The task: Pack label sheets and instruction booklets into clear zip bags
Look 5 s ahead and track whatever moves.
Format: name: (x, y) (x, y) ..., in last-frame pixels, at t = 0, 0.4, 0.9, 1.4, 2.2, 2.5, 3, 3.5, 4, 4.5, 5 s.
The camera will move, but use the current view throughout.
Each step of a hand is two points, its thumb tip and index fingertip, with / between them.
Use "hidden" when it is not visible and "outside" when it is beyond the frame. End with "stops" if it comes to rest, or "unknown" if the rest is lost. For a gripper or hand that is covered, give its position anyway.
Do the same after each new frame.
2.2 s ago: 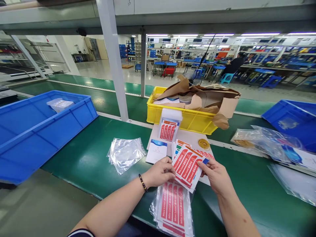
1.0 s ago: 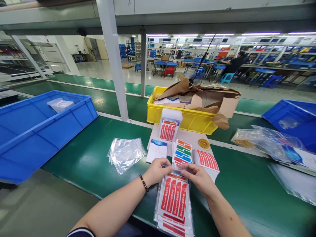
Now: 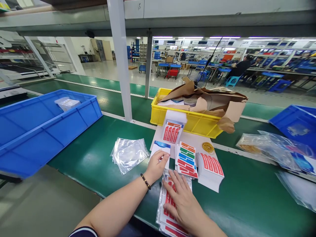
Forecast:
clear zip bag: hidden (130, 155) (130, 151) (169, 187) (153, 179) (172, 183) (169, 207) (158, 214) (203, 211) stops
white and blue instruction booklet: (160, 151) (160, 151) (160, 151) (160, 151) (160, 151) (160, 151) (160, 151) (160, 154) (153, 170) (184, 204) (179, 194)
multicolored label sheet: (187, 159) (187, 159) (187, 159) (187, 159) (187, 159) (187, 159) (187, 159) (187, 159) (187, 159) (188, 159) (191, 182)
left hand: (167, 154)/(171, 157) (161, 150)/(166, 151) (138, 158)/(135, 159) (169, 187)/(165, 188) (175, 175)/(171, 182) (173, 176)/(169, 183) (169, 185)/(164, 184) (158, 192)/(157, 196) (148, 164)/(159, 176) (182, 184)/(188, 191) (178, 164)/(191, 174)
right hand: (167, 203)/(164, 181) (165, 218)/(162, 184) (179, 174)/(174, 171) (173, 178)/(168, 172) (176, 177)/(175, 186) (180, 173)/(178, 172) (178, 191)/(181, 199) (160, 168)/(157, 154) (161, 182)/(158, 179) (193, 150)/(194, 149) (203, 164)/(201, 169)

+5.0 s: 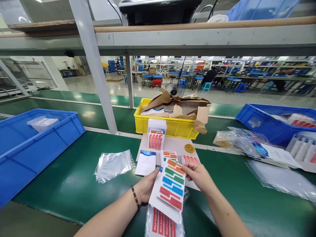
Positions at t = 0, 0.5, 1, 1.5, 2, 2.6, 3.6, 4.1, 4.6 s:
clear zip bag: (170, 216) (170, 216) (170, 216) (170, 216) (170, 216) (170, 216) (165, 209) (164, 211) (161, 203)
white and blue instruction booklet: (164, 200) (157, 195) hidden hidden hidden hidden hidden hidden hidden
multicolored label sheet: (172, 184) (167, 187) (162, 182) (153, 186) hidden hidden hidden hidden hidden
red label sheet: (191, 161) (191, 161) (188, 163) (162, 178) (164, 185) (164, 187) (173, 167) (172, 175) (166, 185)
left hand: (160, 169)/(173, 176) (162, 176)/(168, 176) (159, 172)/(163, 172) (155, 166)/(160, 171) (163, 176)/(166, 176) (165, 180)/(169, 179) (168, 193)/(171, 197) (164, 185)/(164, 186) (163, 178)/(163, 180)
right hand: (181, 165)/(181, 170) (187, 165)/(192, 165) (193, 165)/(189, 162) (159, 193)/(154, 190) (177, 171)/(175, 167) (174, 174)/(172, 168) (184, 164)/(183, 162) (180, 167)/(179, 163) (173, 174)/(169, 167)

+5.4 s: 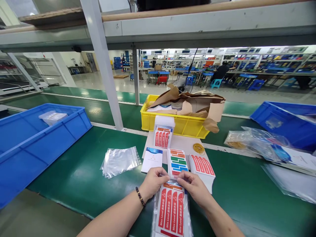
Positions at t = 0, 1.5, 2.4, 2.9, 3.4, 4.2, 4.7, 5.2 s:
red label sheet: (171, 209) (171, 217) stops
clear zip bag: (121, 161) (121, 161) (148, 173) (168, 176) (168, 181) (175, 189) (171, 198) (169, 211)
left hand: (170, 178)/(168, 179) (160, 166)/(164, 165) (146, 170)/(145, 173) (169, 186)/(167, 191) (167, 172)/(164, 181) (173, 189)/(163, 193) (166, 177)/(167, 175) (167, 198)/(168, 203)
right hand: (177, 177)/(180, 182) (157, 223)/(154, 191) (168, 184)/(162, 177) (174, 175)/(171, 167) (169, 188)/(166, 176) (174, 183)/(175, 186) (174, 185)/(170, 186) (169, 169)/(166, 172)

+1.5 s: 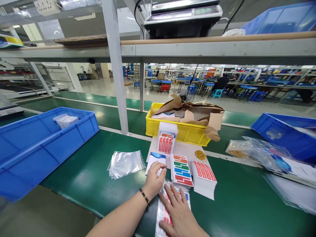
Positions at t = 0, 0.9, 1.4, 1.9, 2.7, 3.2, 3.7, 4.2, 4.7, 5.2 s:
clear zip bag: (126, 163) (154, 174) (172, 178) (172, 183) (178, 190) (176, 197) (174, 208) (168, 211) (186, 211) (186, 211)
white and blue instruction booklet: (156, 161) (156, 161) (156, 161) (156, 161) (156, 161) (156, 161) (156, 161) (154, 162) (168, 179) (175, 202)
left hand: (165, 168)/(168, 168) (151, 172)/(150, 176) (173, 189)/(171, 194) (171, 175)/(168, 183) (177, 191)/(167, 196) (170, 179)/(171, 177) (172, 199)/(172, 204) (176, 221)/(176, 222) (166, 170)/(176, 174) (174, 196)/(179, 195)
right hand: (161, 225)/(158, 193) (172, 186)/(167, 180) (178, 179)/(175, 172) (173, 191)/(170, 179) (178, 187)/(178, 190) (178, 187)/(174, 189) (173, 172)/(170, 176) (154, 171)/(153, 171) (180, 184)/(174, 181) (185, 163)/(185, 158)

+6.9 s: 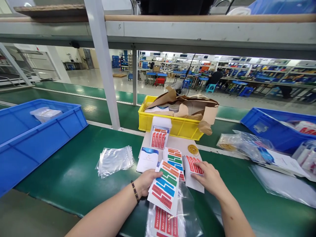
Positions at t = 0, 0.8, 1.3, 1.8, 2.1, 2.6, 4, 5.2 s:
clear zip bag: (184, 212) (184, 212) (184, 212) (184, 212) (184, 212) (184, 212) (165, 213) (164, 206)
multicolored label sheet: (165, 185) (163, 180) (172, 172) hidden hidden hidden hidden hidden
red label sheet: (195, 165) (193, 164) (163, 173) (166, 179) (167, 179) (168, 187) (178, 174) (165, 207)
left hand: (164, 174)/(169, 176) (161, 170)/(166, 171) (160, 165)/(166, 169) (166, 173)/(170, 174) (166, 173)/(170, 174) (169, 179)/(172, 177) (168, 185)/(168, 187) (165, 175)/(164, 177)
right hand: (194, 171)/(194, 163) (196, 169)/(190, 162) (164, 188)/(158, 183) (175, 171)/(176, 176) (176, 170)/(178, 177) (175, 176)/(182, 183) (186, 167)/(187, 167) (173, 179)/(171, 175)

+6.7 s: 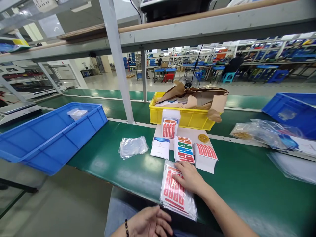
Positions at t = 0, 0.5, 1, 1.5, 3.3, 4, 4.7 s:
clear zip bag: (174, 184) (177, 215) hidden hidden hidden hidden hidden
red label sheet: (174, 186) (177, 221) hidden hidden hidden hidden hidden
stack of filled zip bags: (177, 193) (178, 217) (182, 183) (180, 174) (172, 115) (171, 123) (171, 123)
clear zip bag: hidden hidden hidden (132, 146) (132, 146) (135, 145) (169, 181)
left hand: (159, 204)/(172, 223) (175, 231)/(180, 219) (168, 184)/(165, 169) (170, 182)/(167, 163) (164, 113)/(161, 112) (141, 147)/(139, 149) (176, 169)/(172, 173)
right hand: (175, 175)/(173, 166) (186, 197)/(188, 178) (190, 188)/(192, 173) (183, 184)/(185, 170) unknown

